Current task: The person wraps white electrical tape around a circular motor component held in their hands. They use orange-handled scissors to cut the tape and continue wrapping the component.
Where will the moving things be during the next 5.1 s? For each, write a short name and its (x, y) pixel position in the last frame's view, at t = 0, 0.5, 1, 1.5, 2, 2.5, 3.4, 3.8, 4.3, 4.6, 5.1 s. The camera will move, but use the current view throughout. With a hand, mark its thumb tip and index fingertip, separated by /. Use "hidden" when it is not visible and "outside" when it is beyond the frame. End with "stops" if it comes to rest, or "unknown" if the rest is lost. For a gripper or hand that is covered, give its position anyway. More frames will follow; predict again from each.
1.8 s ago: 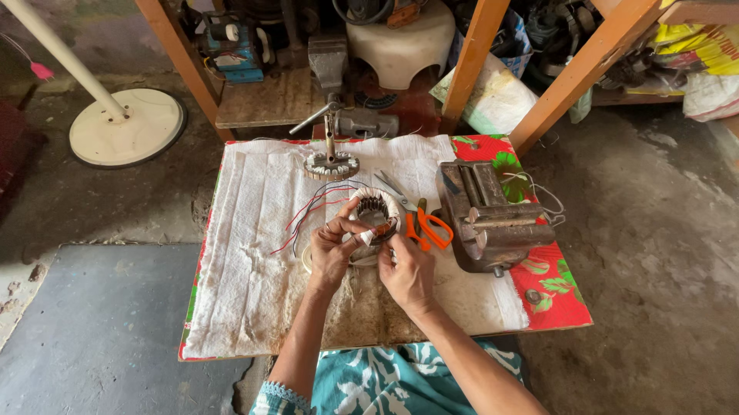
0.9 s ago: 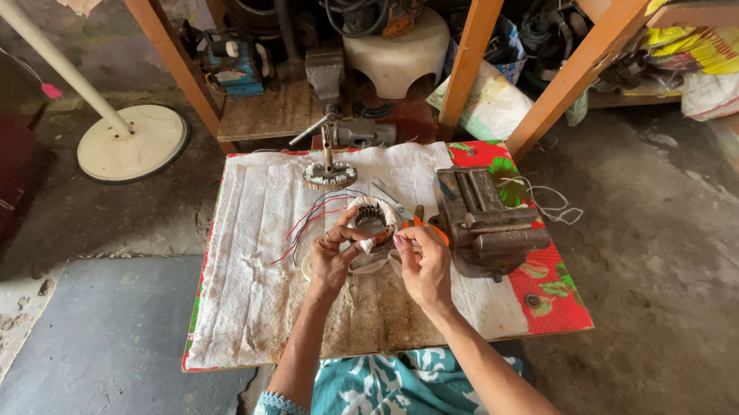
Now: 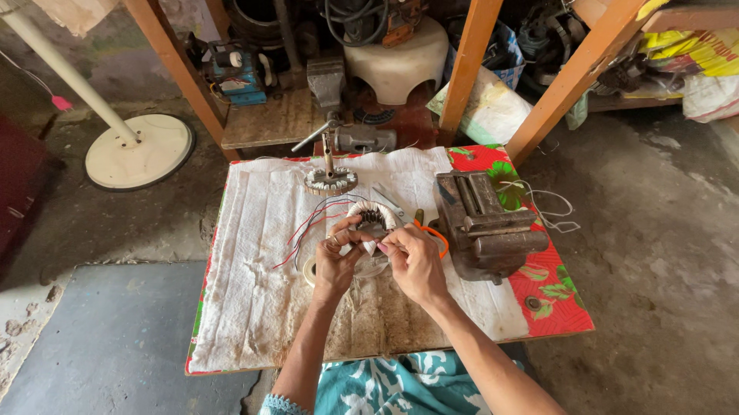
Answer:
left hand: (368, 247)/(371, 237) (369, 243)/(369, 238) (370, 244)/(367, 229) (369, 247)/(368, 232) (368, 247)/(363, 223) (368, 246)/(366, 230) (369, 247)/(366, 227) (369, 248)/(369, 239) (369, 246)/(368, 239) (370, 246)/(368, 239) (365, 236)/(362, 232)
right hand: (385, 245)/(390, 245) (405, 246)/(409, 248) (391, 266)/(398, 268) (389, 265)/(396, 267) (387, 267)/(395, 272) (385, 266)/(393, 271) (382, 262)/(390, 264) (383, 261)/(383, 264) (386, 257)/(386, 262) (405, 248)/(406, 257) (393, 190)/(387, 199)

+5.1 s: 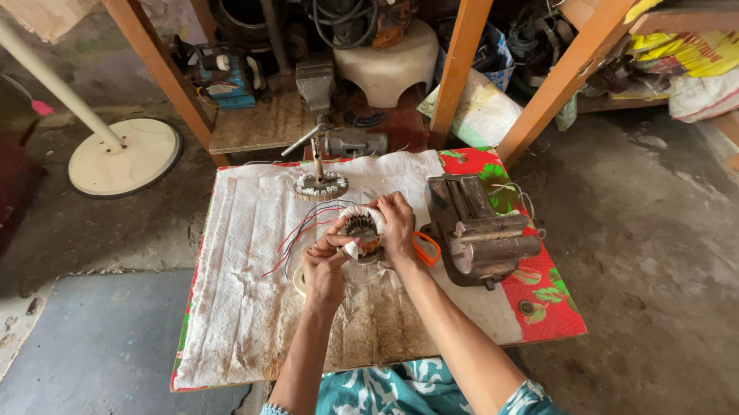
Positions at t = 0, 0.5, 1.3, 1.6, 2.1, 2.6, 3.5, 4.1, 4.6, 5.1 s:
white tape strip: (351, 248) (348, 228) (353, 222) (356, 224) (358, 225) (361, 224) stops
left hand: (355, 245)/(352, 241) (342, 219)/(339, 211) (349, 209)/(345, 206) (350, 210)/(347, 208) (353, 212)/(351, 211) (357, 213)/(354, 211) stops
right hand: (383, 197)/(377, 207) (380, 199)/(383, 204) (389, 214)/(391, 220) (386, 236)/(382, 232) (385, 238)/(396, 239) (394, 230)/(387, 234) (390, 236)/(386, 239) (404, 263)/(401, 209) (409, 249)/(404, 228) (415, 248)/(394, 222)

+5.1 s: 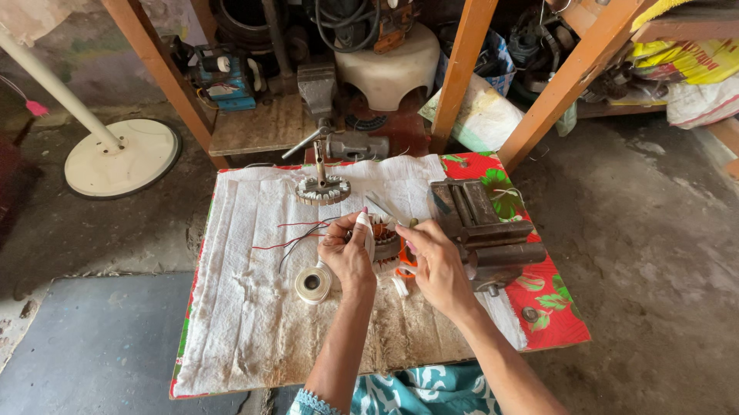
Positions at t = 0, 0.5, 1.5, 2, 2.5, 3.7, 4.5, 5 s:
right hand: (419, 253)/(398, 226) (401, 244)/(407, 240) (387, 262)/(388, 267) (386, 265)/(386, 269) (386, 261)/(385, 265) (386, 257)/(385, 251) (388, 264)/(395, 263) (386, 263)/(392, 263)

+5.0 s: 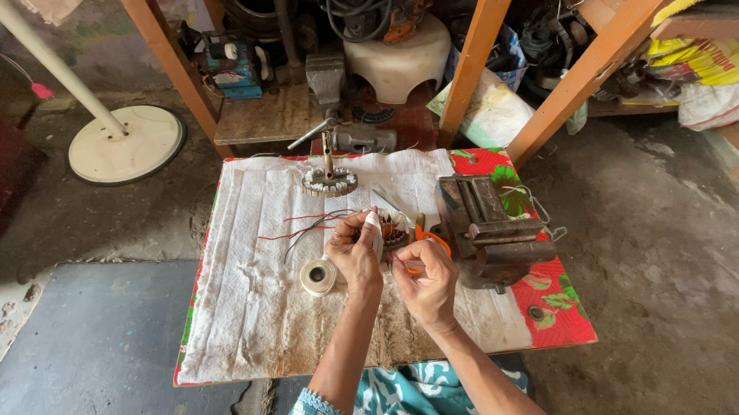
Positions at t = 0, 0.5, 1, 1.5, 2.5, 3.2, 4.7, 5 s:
ring-shaped motor stator with lead wires: (383, 236) (383, 236) (383, 237) (384, 238) (378, 250) (377, 264) stops
white tape strip: (376, 229) (376, 229) (376, 230) (376, 231) (368, 264) (367, 281) (372, 290) (369, 289)
left hand: (372, 216)/(369, 216) (372, 216)/(369, 216) (371, 217)/(369, 217) (372, 217)/(369, 217) (368, 253)/(365, 250) (369, 278)/(367, 274) (373, 286)/(371, 280) (372, 285)/(369, 279)
right hand: (397, 259)/(404, 258) (398, 258)/(405, 257) (397, 259)/(404, 259) (397, 257)/(404, 256) (384, 284)/(384, 282) (388, 267)/(364, 261) (385, 270)/(370, 264) (390, 265)/(381, 268)

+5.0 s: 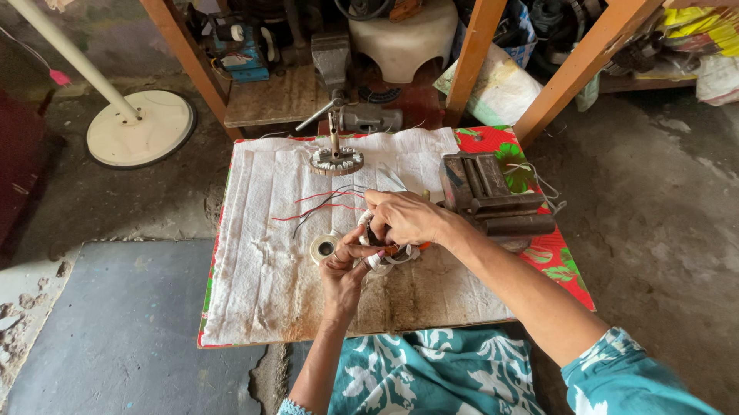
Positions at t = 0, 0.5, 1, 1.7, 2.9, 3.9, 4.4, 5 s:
white tape strip: (375, 261) (373, 260) (376, 259) (378, 235) (370, 254) (382, 247) (383, 246) (383, 240)
left hand: (378, 256)/(375, 250) (378, 256)/(375, 250) (380, 257)/(377, 249) (378, 229)/(377, 223) (372, 253)/(364, 248) (381, 261)/(382, 258) (389, 271)/(372, 252) (387, 265)/(374, 252)
right hand: (395, 238)/(386, 240) (389, 245)/(379, 241) (390, 237)/(398, 235) (373, 183)/(380, 191) (393, 238)/(381, 236) (388, 223)/(386, 221) (383, 214)/(389, 213) (381, 207)/(382, 210)

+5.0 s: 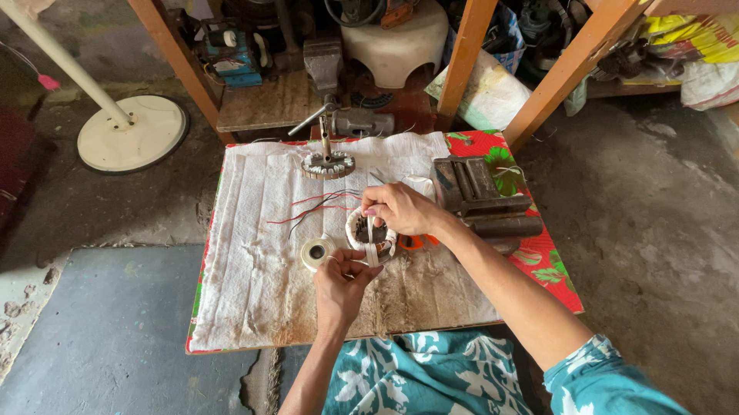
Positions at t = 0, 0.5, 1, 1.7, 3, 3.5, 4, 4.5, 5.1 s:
white tape strip: (371, 244) (376, 239) (368, 246) (371, 257) (370, 209) (371, 204) (373, 201) (366, 212) (383, 193)
left hand: (374, 269)/(362, 257) (371, 264)/(370, 265) (371, 265)/(369, 264) (373, 270)/(370, 269) (361, 262)/(358, 258) (360, 214)/(363, 194) (376, 217)/(376, 211) (364, 188)/(361, 193) (357, 188)/(350, 189)
right hand: (368, 212)/(369, 214) (394, 215)/(382, 218) (371, 224)/(394, 231) (375, 233)/(382, 234) (367, 184)/(370, 190) (369, 176)/(366, 182) (377, 173)/(369, 174) (371, 199)/(371, 196) (369, 226)/(369, 212)

